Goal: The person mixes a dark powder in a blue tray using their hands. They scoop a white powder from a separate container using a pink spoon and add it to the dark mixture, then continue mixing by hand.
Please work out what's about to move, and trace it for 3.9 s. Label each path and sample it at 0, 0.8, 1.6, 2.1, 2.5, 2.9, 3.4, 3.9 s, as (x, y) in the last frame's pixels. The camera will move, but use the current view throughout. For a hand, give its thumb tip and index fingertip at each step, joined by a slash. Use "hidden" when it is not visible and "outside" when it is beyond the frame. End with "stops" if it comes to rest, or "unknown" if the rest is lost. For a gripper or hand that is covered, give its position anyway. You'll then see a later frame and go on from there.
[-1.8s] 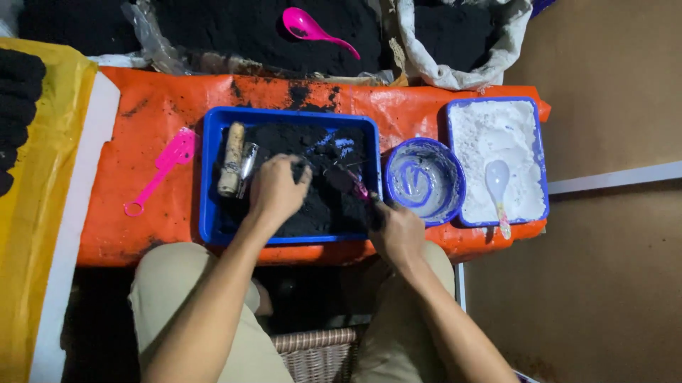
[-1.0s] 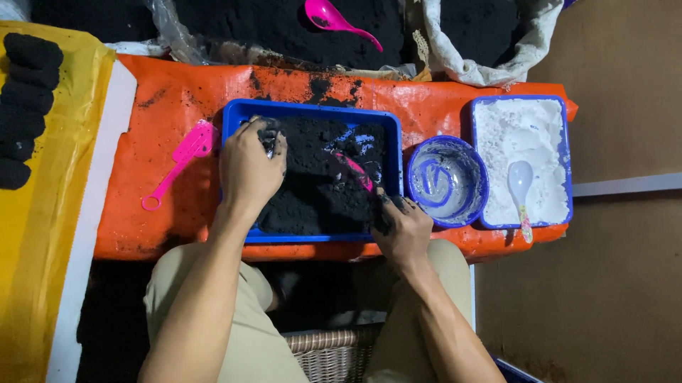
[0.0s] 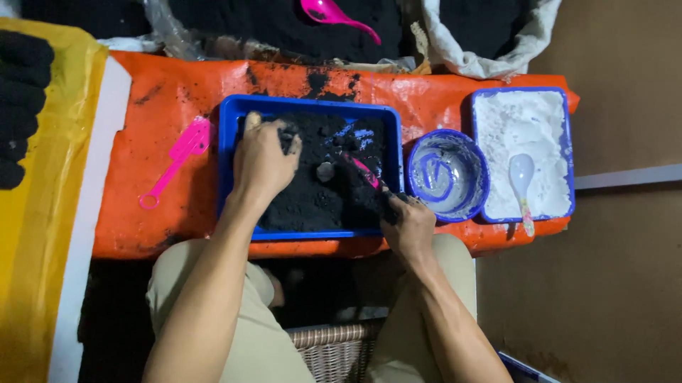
paste-smeared pink spoon: (368, 176) (382, 178) (384, 188) (390, 186) stops
left hand: (290, 136)/(286, 131) (368, 181)/(341, 128) (359, 165)/(349, 129) (355, 164)/(343, 155) (359, 168)/(346, 156) (360, 176)/(342, 142) (361, 166)/(347, 143) (359, 155)/(356, 139)
right hand: (385, 216)/(386, 202) (390, 205)/(388, 205) (392, 207)/(395, 222) (395, 222)/(399, 221) (401, 214)/(403, 219) (401, 211)/(399, 221) (402, 214)/(403, 226) (401, 212)/(401, 220)

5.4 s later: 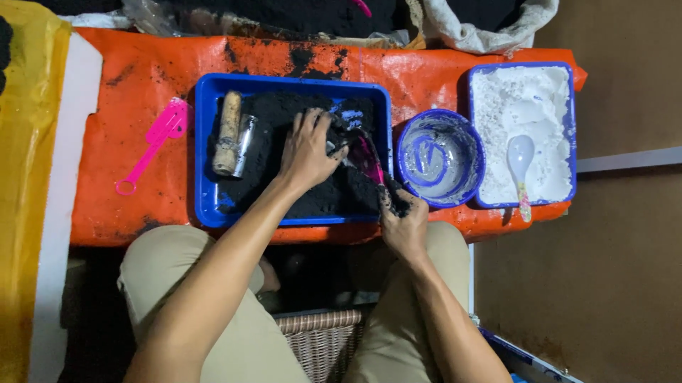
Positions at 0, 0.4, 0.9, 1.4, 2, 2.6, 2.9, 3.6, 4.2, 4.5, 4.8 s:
paste-smeared pink spoon: (376, 170) (378, 171) (387, 165) (382, 168) (391, 164) (389, 165) (390, 166) (398, 152) (302, 83) (258, 86) (263, 87)
left hand: (345, 151)/(330, 121) (339, 142)/(325, 117) (353, 168)/(341, 123) (349, 147)/(346, 127) (321, 176)/(297, 122) (329, 167)/(317, 162) (332, 159)/(325, 164) (336, 181)/(325, 172) (334, 174)/(330, 177) (325, 169)/(322, 173) (325, 172)/(314, 172)
right hand: (383, 192)/(382, 211) (380, 192)/(383, 210) (394, 181)/(388, 198) (389, 180)/(384, 199) (397, 185)/(397, 202) (397, 187)/(399, 202) (392, 183)/(395, 204) (403, 173)/(407, 185) (310, 61)/(334, 71) (225, 40)/(233, 45) (252, 41)/(264, 59)

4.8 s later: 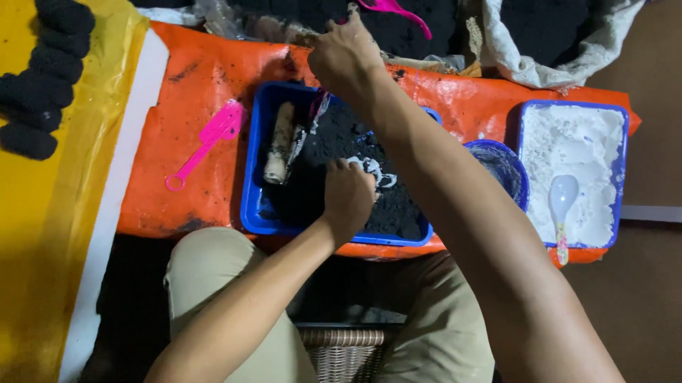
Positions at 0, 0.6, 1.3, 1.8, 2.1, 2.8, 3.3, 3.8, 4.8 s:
paste-smeared pink spoon: (322, 98) (337, 82) stops
dark powder mixture: (343, 176) (348, 170) (357, 171) (356, 169) (356, 173) (361, 178) (370, 179) (366, 179) (359, 173)
left hand: (373, 190)/(362, 188) (366, 183)/(339, 168) (380, 183)/(354, 142) (346, 163)/(345, 154) (347, 203)/(325, 165) (363, 205)/(331, 179) (383, 194)/(379, 165) (347, 172)/(350, 160) (357, 183)/(353, 154)
right hand: (324, 55)/(332, 74) (355, 82)/(347, 48) (388, 204)/(387, 185) (400, 194)/(402, 182) (400, 187)/(408, 169) (392, 224)/(407, 200) (411, 193)/(412, 188) (378, 202)/(381, 177) (375, 196)/(378, 160)

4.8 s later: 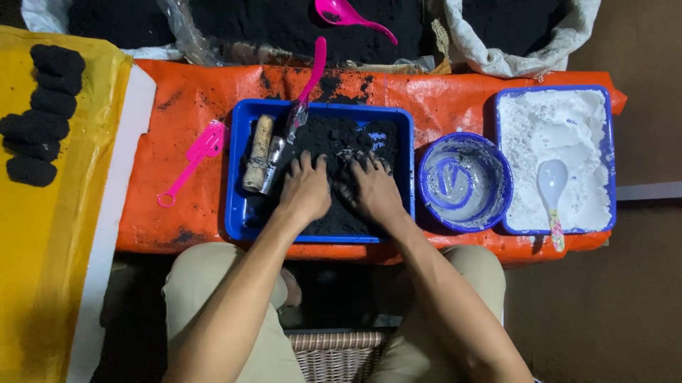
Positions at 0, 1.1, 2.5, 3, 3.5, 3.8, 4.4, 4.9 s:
left hand: (324, 185)/(320, 159) (351, 162)/(351, 158) (341, 172)/(331, 167) (340, 171)/(335, 162) (343, 174)/(338, 159) (337, 170)/(331, 156) (350, 193)/(343, 167) (330, 167)/(324, 159)
right hand: (350, 198)/(348, 163) (367, 158)/(376, 145) (365, 183)/(358, 163) (359, 180)/(363, 162) (358, 172)/(369, 160) (354, 182)/(366, 141) (361, 181)/(361, 160) (337, 187)/(337, 164)

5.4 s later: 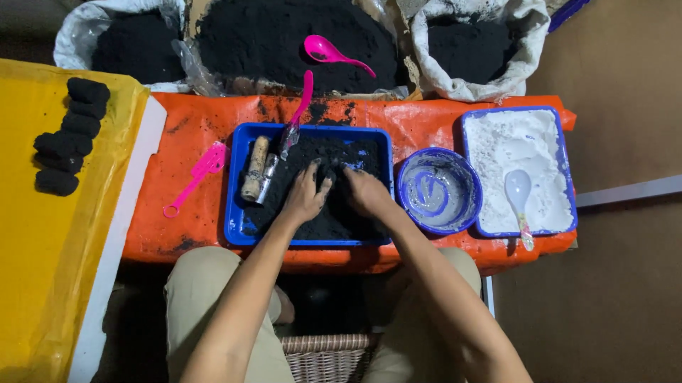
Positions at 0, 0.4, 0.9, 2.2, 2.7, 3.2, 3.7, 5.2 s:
left hand: (329, 179)/(321, 166) (343, 204)/(342, 175) (339, 199)/(336, 185) (311, 177)/(311, 174) (300, 177)/(296, 183) (312, 184)/(292, 174) (312, 181)/(310, 172) (319, 172)/(319, 172)
right hand: (350, 201)/(345, 168) (362, 183)/(358, 172) (365, 174)/(369, 165) (335, 185)/(332, 180) (310, 202)/(311, 178) (335, 209)/(341, 173) (329, 183)/(322, 170) (345, 173)/(342, 175)

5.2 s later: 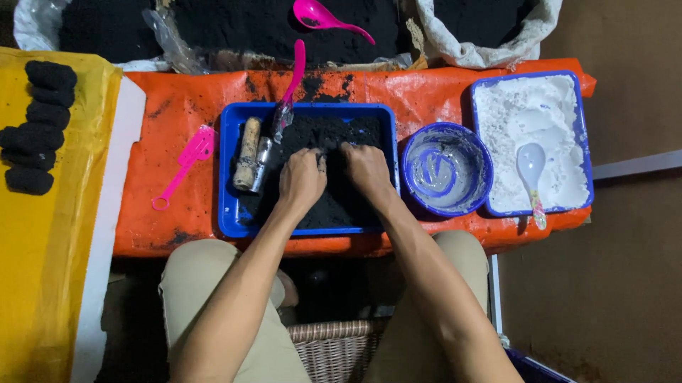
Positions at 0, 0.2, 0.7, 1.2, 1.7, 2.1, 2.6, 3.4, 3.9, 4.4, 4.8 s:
left hand: (320, 156)/(319, 155) (327, 158)/(322, 153) (350, 184)/(341, 147) (341, 157)/(334, 170) (334, 166)/(331, 168) (331, 181)/(332, 148) (314, 173)/(317, 161) (309, 160)/(305, 161) (298, 163)/(294, 160) (303, 165)/(299, 148) (301, 143)/(299, 133)
right hand: (348, 154)/(344, 156) (347, 151)/(346, 146) (353, 170)/(350, 138) (362, 158)/(360, 150) (353, 159)/(351, 157) (340, 156)/(342, 149) (339, 168)/(338, 166) (330, 161)/(335, 163) (297, 190)/(322, 139) (344, 174)/(337, 156) (311, 184)/(315, 139)

